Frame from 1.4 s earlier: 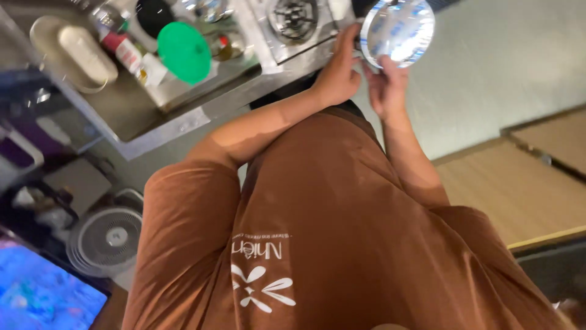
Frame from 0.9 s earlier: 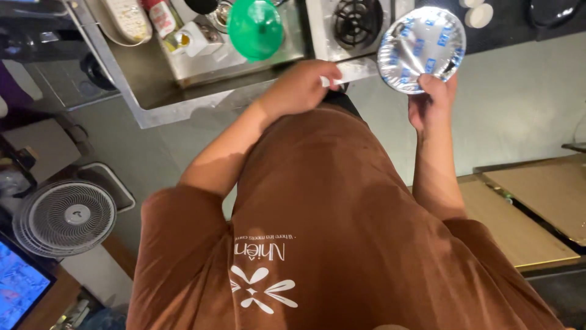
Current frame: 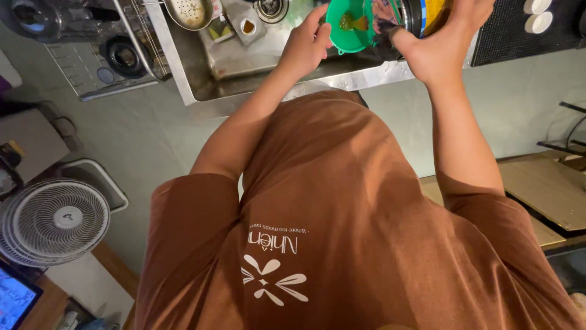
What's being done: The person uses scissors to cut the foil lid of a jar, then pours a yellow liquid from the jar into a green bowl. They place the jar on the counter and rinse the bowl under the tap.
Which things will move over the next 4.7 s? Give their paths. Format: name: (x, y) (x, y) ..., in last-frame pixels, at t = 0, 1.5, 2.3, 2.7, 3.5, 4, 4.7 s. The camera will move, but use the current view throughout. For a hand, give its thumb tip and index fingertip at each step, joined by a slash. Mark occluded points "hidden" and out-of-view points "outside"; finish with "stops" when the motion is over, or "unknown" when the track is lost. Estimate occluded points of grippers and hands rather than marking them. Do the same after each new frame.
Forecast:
jar with foil lid: (417, 16) (417, 19) (431, 24) (433, 25) (442, 24) (435, 25) (428, 30)
left hand: (329, 27)/(330, 6) (323, 15)/(327, 6) (318, 7)/(318, 16) (320, 9)/(322, 11) (335, 25)/(333, 6) unknown
right hand: (402, 31)/outside (402, 42)/outside (431, 36)/outside (466, 16)/outside (479, 12)/outside (469, 20)/(468, 5) (458, 28)/(462, 7)

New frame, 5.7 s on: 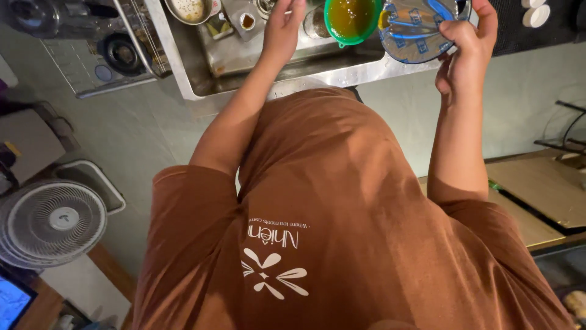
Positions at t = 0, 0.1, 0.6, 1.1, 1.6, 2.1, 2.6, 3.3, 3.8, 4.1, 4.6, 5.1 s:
jar with foil lid: (423, 27) (428, 24) (434, 16) (422, 19) (417, 7) (405, 12) (414, 15) (412, 20) (430, 27) (450, 23) (511, 37) outside
green plastic funnel: (352, 18) (352, 18) (352, 18) (352, 18) (353, 18) (350, 21) (353, 23) (353, 22) (368, 11) stops
left hand: (306, 6)/outside (293, 9)/(294, 5) (298, 14)/(300, 16) (323, 9)/(330, 3) (326, 24)/(327, 13) (328, 26)/(326, 14) (329, 26)/(329, 15) (328, 26)/(328, 15) (310, 7)/outside (403, 248)/(358, 170) (468, 132)/(462, 81) outside
right hand: (450, 26)/outside (453, 27)/outside (465, 24)/(466, 1) (455, 26)/outside (419, 23)/outside (403, 20)/outside (401, 25)/outside (433, 15)/outside (460, 28)/(443, 24) (480, 31)/(449, 18) (526, 56)/(497, 39) (517, 16)/(499, 16)

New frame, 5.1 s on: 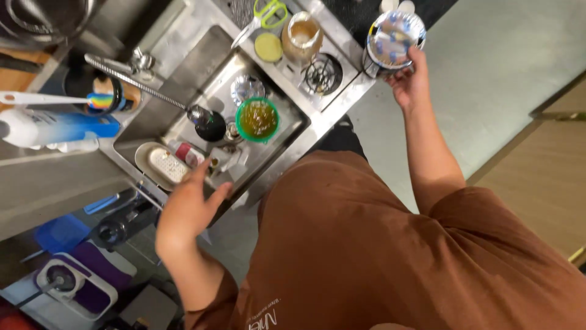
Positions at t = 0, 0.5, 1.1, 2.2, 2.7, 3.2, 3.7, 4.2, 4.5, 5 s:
jar with foil lid: (394, 42) (364, 30) (354, 36) hidden outside stops
green plastic funnel: (257, 119) (257, 119) (257, 119) (257, 119) (264, 90) (265, 100) (264, 98) (261, 80) (269, 79) (277, 72)
left hand: (227, 184)/(208, 158) (272, 173)/(250, 171) (260, 164)/(240, 164) (259, 140)/(255, 141) (249, 159)/(244, 161) (252, 158)/(249, 162) (252, 157)/(249, 160) (252, 159)/(248, 159) (251, 163)/(248, 165) (257, 159)/(253, 161)
right hand: (414, 49)/(405, 50) (387, 31)/(376, 34) (378, 38)/(360, 45) (310, 93)/(314, 84) (287, 97)/(286, 47) (305, 93)/(285, 58) (303, 90)/(285, 55) (289, 99)/(273, 48) (281, 107)/(274, 50) (284, 102)/(279, 44)

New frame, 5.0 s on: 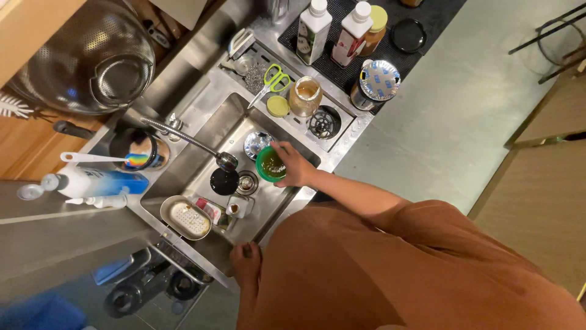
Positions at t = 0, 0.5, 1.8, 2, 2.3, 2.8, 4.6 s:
green plastic funnel: (272, 164) (271, 168) (269, 177) (270, 176) (270, 177) (266, 179) (269, 175)
left hand: (253, 243)/(248, 245) (251, 250)/(245, 249) (241, 248)/(236, 249) (241, 248)/(237, 249) stops
right hand: (277, 187)/(271, 143) (276, 192)/(268, 148) (282, 183)/(276, 160) (282, 182)/(276, 159) (283, 183)/(275, 160) (280, 187)/(269, 163) (277, 189)/(268, 161)

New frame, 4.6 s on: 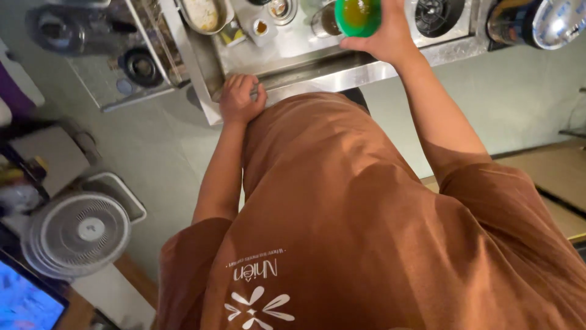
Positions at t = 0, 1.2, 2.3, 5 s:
jar with foil lid: (538, 22) hidden (515, 10) hidden
right hand: (346, 43)/outside (516, 41)/(514, 36) (534, 15)/(518, 14) unknown

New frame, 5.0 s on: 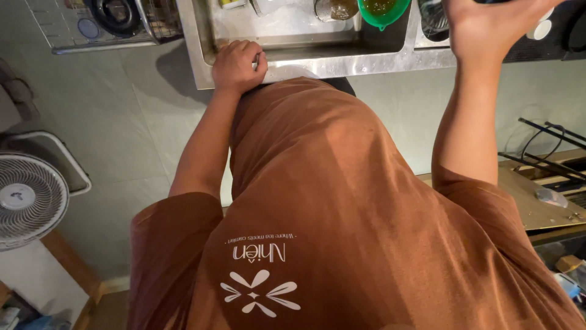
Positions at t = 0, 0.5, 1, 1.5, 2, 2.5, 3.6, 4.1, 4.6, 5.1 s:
jar with foil lid: hidden hidden (442, 12) (451, 17) (435, 20) (430, 27) (460, 51) (502, 46) (518, 46) (514, 59)
left hand: (261, 54)/(257, 56) (262, 50)/(257, 52) (260, 50)/(256, 52) (266, 43)/(264, 42) (368, 31)/(366, 31) (421, 36)/outside (444, 29)/outside (330, 10)/outside unknown

